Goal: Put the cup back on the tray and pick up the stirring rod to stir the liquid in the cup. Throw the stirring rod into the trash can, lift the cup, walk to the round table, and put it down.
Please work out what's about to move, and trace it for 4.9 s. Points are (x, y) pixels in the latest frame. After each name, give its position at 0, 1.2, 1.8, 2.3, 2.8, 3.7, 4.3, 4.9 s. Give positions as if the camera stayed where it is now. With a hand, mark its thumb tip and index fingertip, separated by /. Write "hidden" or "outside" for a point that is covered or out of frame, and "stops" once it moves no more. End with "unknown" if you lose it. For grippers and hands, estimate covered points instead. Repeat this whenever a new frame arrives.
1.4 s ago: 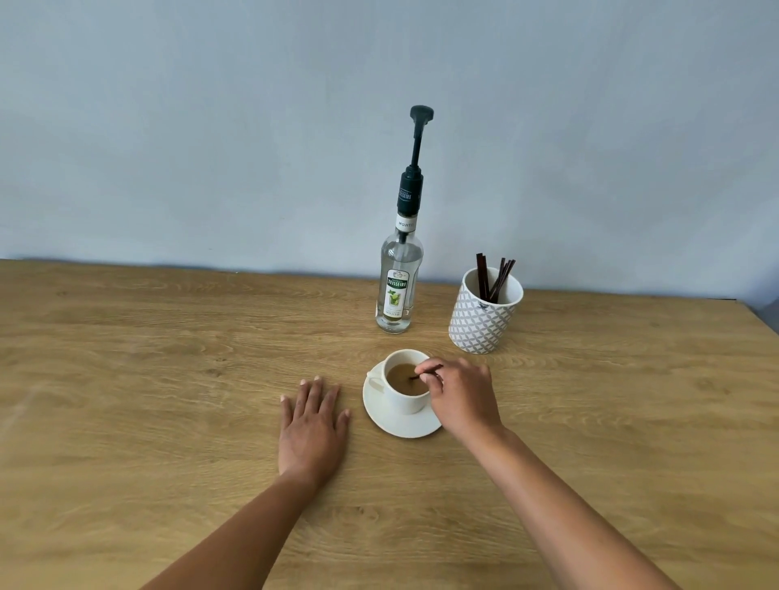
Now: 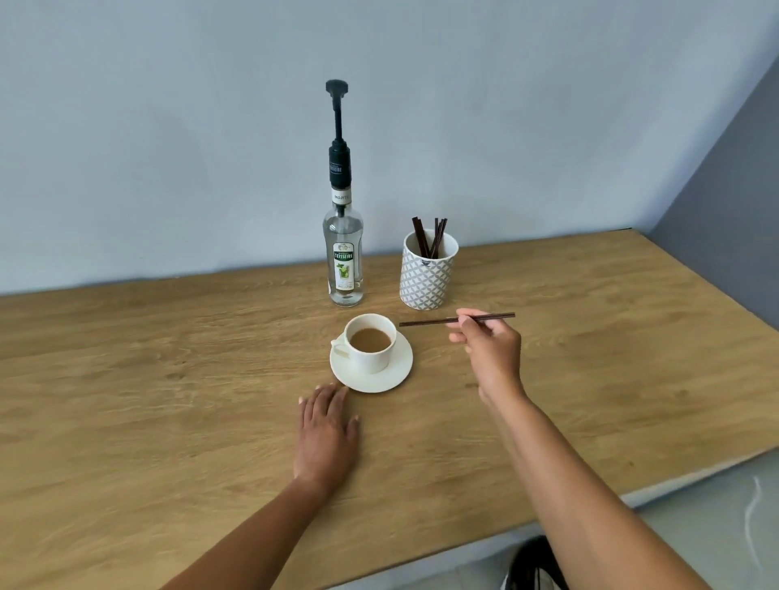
dark brown stirring rod: (458, 320) outside hidden hidden hidden hidden hidden hidden
left hand: (355, 415)/(344, 386) (588, 431)/(564, 405) (590, 438)/(570, 411) (479, 432)/(487, 423) (332, 366)/(317, 344) (349, 353)/(343, 342) (338, 365)/(323, 358) (343, 372)/(332, 354)
right hand: (463, 319)/(459, 312) outside/(739, 586) (738, 563)/(726, 541) (570, 429)/(559, 416) (430, 373)/(427, 367) (411, 360)/(408, 341) (405, 340)/(409, 330) (395, 347)/(394, 333)

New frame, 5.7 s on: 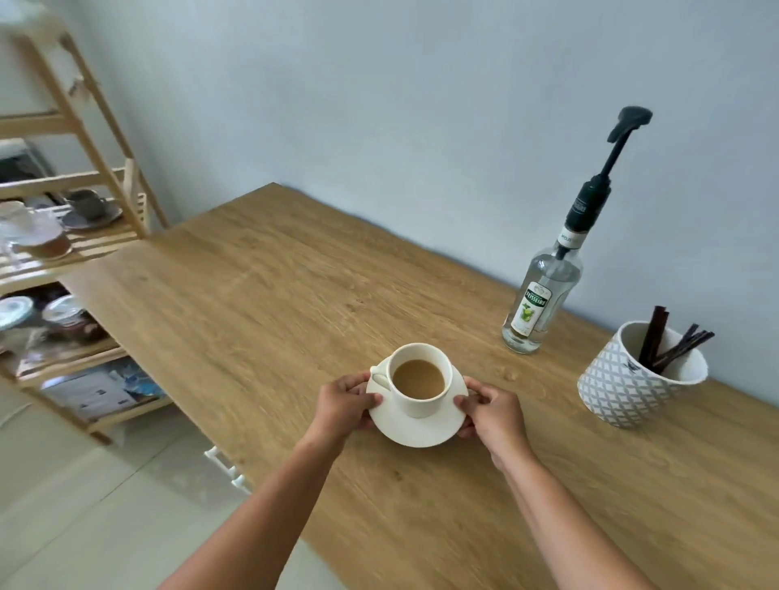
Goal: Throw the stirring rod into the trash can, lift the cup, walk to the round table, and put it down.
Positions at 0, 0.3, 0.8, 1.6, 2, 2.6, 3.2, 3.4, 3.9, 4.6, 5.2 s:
white coffee cup: (419, 380) (335, 383) (79, 495) outside hidden hidden hidden hidden hidden hidden hidden
white saucer: (417, 405) (338, 410) (96, 527) outside outside hidden hidden hidden hidden hidden hidden
left hand: (379, 402)/(373, 379) (293, 418)/(286, 393) (11, 566)/outside outside unknown
right hand: (457, 400)/(461, 378) (377, 397)/(377, 373) (156, 491)/(156, 455) outside outside unknown

